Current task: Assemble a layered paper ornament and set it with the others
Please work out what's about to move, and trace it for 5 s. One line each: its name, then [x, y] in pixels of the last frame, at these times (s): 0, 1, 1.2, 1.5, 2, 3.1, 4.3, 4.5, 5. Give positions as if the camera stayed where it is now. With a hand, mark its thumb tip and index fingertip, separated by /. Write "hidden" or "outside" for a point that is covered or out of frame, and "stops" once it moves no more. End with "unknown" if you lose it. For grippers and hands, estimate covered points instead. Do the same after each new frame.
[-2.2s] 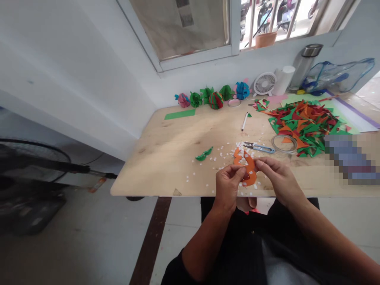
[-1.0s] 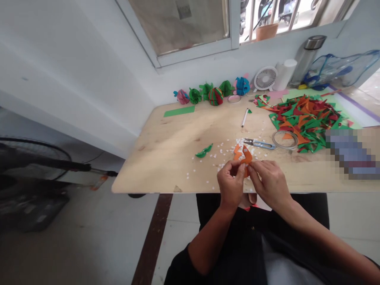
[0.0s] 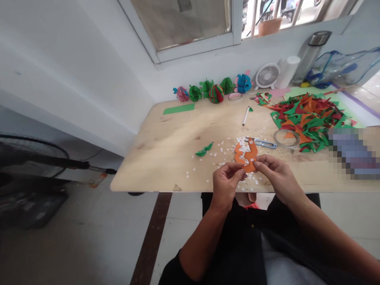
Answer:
orange scalloped paper cutout: [252, 155] [247, 158] [247, 155] [249, 159] [248, 161] [247, 162] [251, 173] [253, 178] [256, 183]
left hand: [247, 169]/[245, 166] [242, 164]/[240, 159] [248, 168]/[249, 166] [245, 167]/[247, 169] [241, 165]/[246, 167] [231, 156]/[234, 154] [245, 161]/[249, 158] [249, 164]/[253, 162] [248, 165]/[252, 167]
right hand: [253, 162]/[252, 165] [249, 165]/[247, 170] [249, 167]/[247, 172] [248, 168]/[245, 172] [248, 167]/[246, 172] [249, 167]/[248, 173] [250, 162]/[251, 169] [251, 165]/[249, 169] [252, 169]/[250, 176]

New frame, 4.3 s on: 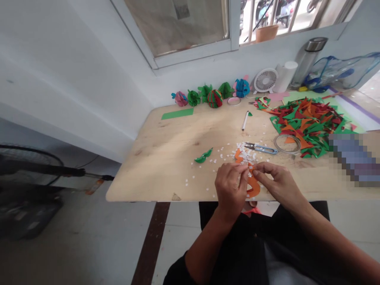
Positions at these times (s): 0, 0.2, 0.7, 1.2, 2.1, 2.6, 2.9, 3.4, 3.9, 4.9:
orange scalloped paper cutout: [254, 183] [255, 187] [258, 193] [260, 194] [263, 193] [263, 196] [265, 201] [268, 192] [261, 181] [252, 167]
left hand: [247, 170]/[250, 167] [250, 173]/[255, 171] [249, 174]/[254, 176] [251, 173]/[254, 177] [253, 171]/[254, 174] [252, 174]/[253, 178] [254, 175]/[255, 179] [263, 173]/[255, 174] [252, 162]/[254, 164] [250, 163]/[249, 166]
right hand: [252, 171]/[252, 178] [253, 174]/[251, 178] [254, 178]/[252, 185] [254, 178]/[252, 184] [256, 175]/[254, 182] [254, 178]/[253, 185] [256, 180]/[254, 187] [257, 175]/[256, 183] [254, 165]/[251, 171] [267, 165]/[263, 162]

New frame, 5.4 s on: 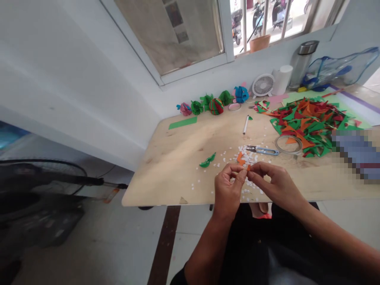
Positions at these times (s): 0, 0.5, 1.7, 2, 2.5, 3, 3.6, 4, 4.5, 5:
orange scalloped paper cutout: [249, 169] [255, 173] [241, 167] [248, 168] [247, 173] [252, 175] [246, 177] [251, 175] [250, 173] [246, 165]
left hand: [246, 171]/[247, 173] [255, 172]/[255, 175] [238, 170]/[241, 171] [238, 167]/[239, 169] [240, 161]/[239, 166] [247, 166]/[246, 164] [238, 164]/[239, 162] [242, 163]/[246, 158] [245, 173]/[246, 174] [245, 175]/[244, 171]
right hand: [248, 173]/[249, 180] [257, 177]/[254, 183] [243, 171]/[243, 178] [254, 173]/[257, 184] [249, 164]/[246, 170] [253, 167]/[253, 172] [246, 167]/[245, 173] [252, 167]/[252, 173] [251, 165]/[250, 167] [248, 169]/[250, 173]

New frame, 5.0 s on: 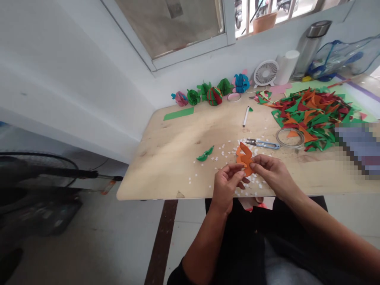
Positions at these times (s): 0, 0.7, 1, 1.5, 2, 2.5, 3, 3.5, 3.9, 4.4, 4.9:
orange scalloped paper cutout: [246, 160] [256, 156] [250, 155] [252, 155] [252, 154] [252, 153] [255, 155] [250, 155] [258, 150] [249, 152] [254, 167]
left hand: [246, 170]/[244, 167] [246, 173]/[249, 169] [244, 171]/[248, 167] [248, 171]/[249, 168] [249, 170]/[249, 168] [247, 169]/[248, 166] [249, 172]/[252, 167] [243, 172]/[248, 167] [244, 164]/[247, 164] [238, 163]/[238, 158] [250, 169]/[254, 167]
right hand: [248, 164]/[251, 169] [251, 168]/[253, 173] [247, 169]/[248, 173] [250, 171]/[249, 174] [250, 170]/[247, 171] [250, 170]/[249, 172] [255, 170]/[258, 177] [250, 170]/[252, 176] [256, 164]/[254, 166] [249, 165]/[247, 166] [251, 175]/[253, 180]

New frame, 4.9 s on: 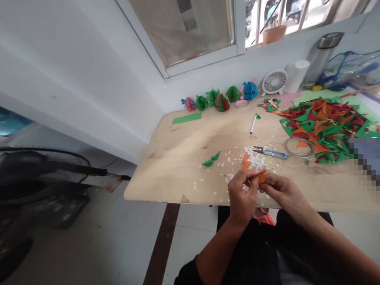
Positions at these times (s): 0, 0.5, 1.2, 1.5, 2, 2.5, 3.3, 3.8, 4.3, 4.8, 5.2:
orange scalloped paper cutout: [261, 177] [250, 179] [268, 165] [267, 163] [263, 175] [266, 179] [259, 177] [261, 170] [258, 166] stops
orange scalloped paper cutout: [246, 162] [246, 162] [245, 163] [244, 161] [254, 166] [253, 175] [239, 177] [249, 179] [253, 169] stops
left hand: [256, 178]/[261, 177] [248, 178]/[251, 178] [244, 169]/[244, 171] [243, 165]/[242, 168] [257, 173]/[252, 173] [257, 184]/[257, 174] [240, 178]/[235, 172] [247, 178]/[243, 177] [251, 168]/[247, 170] [252, 166]/[249, 167] [252, 164]/[248, 167]
right hand: [258, 185]/[259, 189] [254, 181]/[251, 179] [270, 171]/[274, 175] [269, 170]/[271, 174] [266, 182]/[266, 185] [270, 192]/[270, 187] [264, 188]/[264, 186] [262, 178]/[263, 181] [259, 172]/[261, 177] [260, 174]/[258, 176] [258, 173]/[257, 177]

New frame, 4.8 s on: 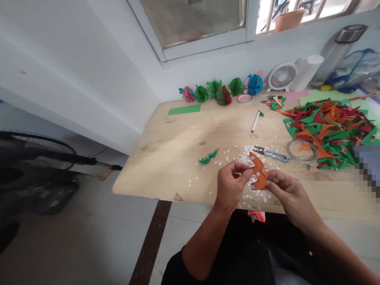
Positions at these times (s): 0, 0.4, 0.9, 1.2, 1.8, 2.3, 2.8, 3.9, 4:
orange scalloped paper cutout: [258, 172] [258, 170] [256, 171] [259, 173] [259, 175] [260, 176] [264, 181] stops
orange scalloped paper cutout: [256, 173] [256, 171] [255, 172] [257, 174] [258, 176] [259, 176] [263, 181] stops
left hand: [255, 171]/[251, 172] [255, 169]/[250, 171] [253, 169]/[253, 167] [255, 172]/[254, 167] [256, 177]/[254, 171] [258, 178]/[255, 173] [261, 183]/[259, 179] [258, 164]/[259, 169] [258, 163]/[259, 169]

